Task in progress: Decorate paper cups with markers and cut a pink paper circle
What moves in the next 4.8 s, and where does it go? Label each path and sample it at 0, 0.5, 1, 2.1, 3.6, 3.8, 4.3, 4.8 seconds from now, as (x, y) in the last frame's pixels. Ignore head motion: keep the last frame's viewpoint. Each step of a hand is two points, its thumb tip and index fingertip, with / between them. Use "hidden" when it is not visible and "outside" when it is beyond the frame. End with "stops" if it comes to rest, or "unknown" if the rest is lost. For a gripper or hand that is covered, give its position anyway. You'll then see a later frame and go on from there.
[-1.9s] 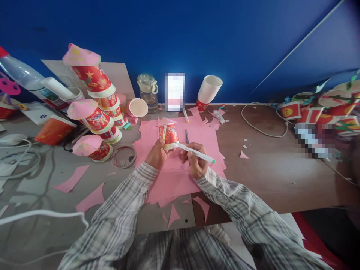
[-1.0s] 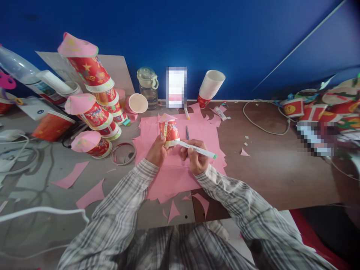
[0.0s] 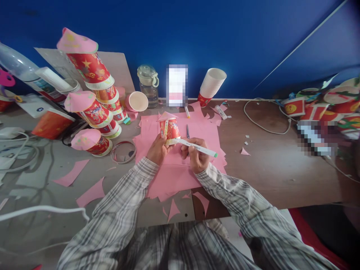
white marker with green end: (198, 148) (198, 148) (198, 146) (199, 145) (201, 142) (203, 140) (201, 141) (199, 145)
right hand: (189, 146)/(188, 143) (191, 146)/(187, 145) (191, 143)/(188, 145) (193, 141)/(190, 144) (194, 138)/(191, 142) (199, 135)/(194, 138) (199, 136)/(194, 139) (194, 140)/(189, 143)

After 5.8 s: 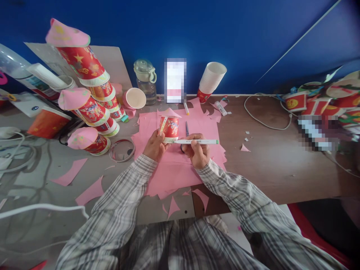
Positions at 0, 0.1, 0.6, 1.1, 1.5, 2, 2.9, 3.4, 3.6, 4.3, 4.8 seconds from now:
right hand: (192, 137)/(188, 141) (192, 137)/(188, 141) (193, 135)/(188, 139) (194, 134)/(190, 138) (192, 135)/(188, 138) (189, 144)/(183, 142) (188, 141)/(185, 140) stops

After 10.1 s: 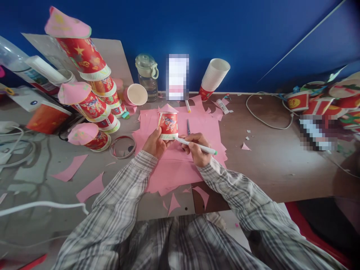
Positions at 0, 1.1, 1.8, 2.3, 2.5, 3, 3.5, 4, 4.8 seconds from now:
left hand: (162, 123)/(167, 124) (160, 122)/(168, 122) (159, 122)/(168, 122) (161, 123)/(168, 124) (159, 123)/(168, 125) (159, 123)/(171, 126) (172, 139)/(176, 129) (171, 135)/(171, 128) (172, 135)/(172, 127)
right hand: (187, 142)/(185, 141) (189, 137)/(187, 138) (189, 138)/(187, 138) (190, 140)/(189, 137) (189, 141)/(187, 133) (187, 147)/(186, 133) (188, 146)/(187, 132) (191, 146)/(191, 130) (190, 147)/(189, 134)

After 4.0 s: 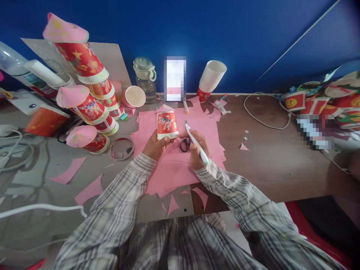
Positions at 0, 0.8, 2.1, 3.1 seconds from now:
white marker with green end: (197, 143) (197, 144) (192, 152) (193, 152)
right hand: (189, 147)/(188, 131) (188, 148)/(187, 135) (180, 151)/(178, 144) (182, 149)/(178, 143)

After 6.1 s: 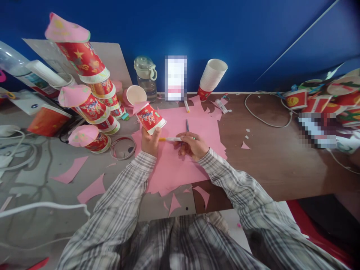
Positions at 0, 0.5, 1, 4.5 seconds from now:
red paper cup with pink cone roof: hidden (145, 117) (153, 118) (165, 121)
white marker with green end: (177, 139) (175, 139) (189, 127) (192, 147)
white and yellow marker cap: (187, 106) (187, 106) (187, 106) (202, 158)
right hand: (176, 137)/(177, 138) (174, 138)/(175, 137) (183, 129)/(185, 125) (185, 150)/(179, 147)

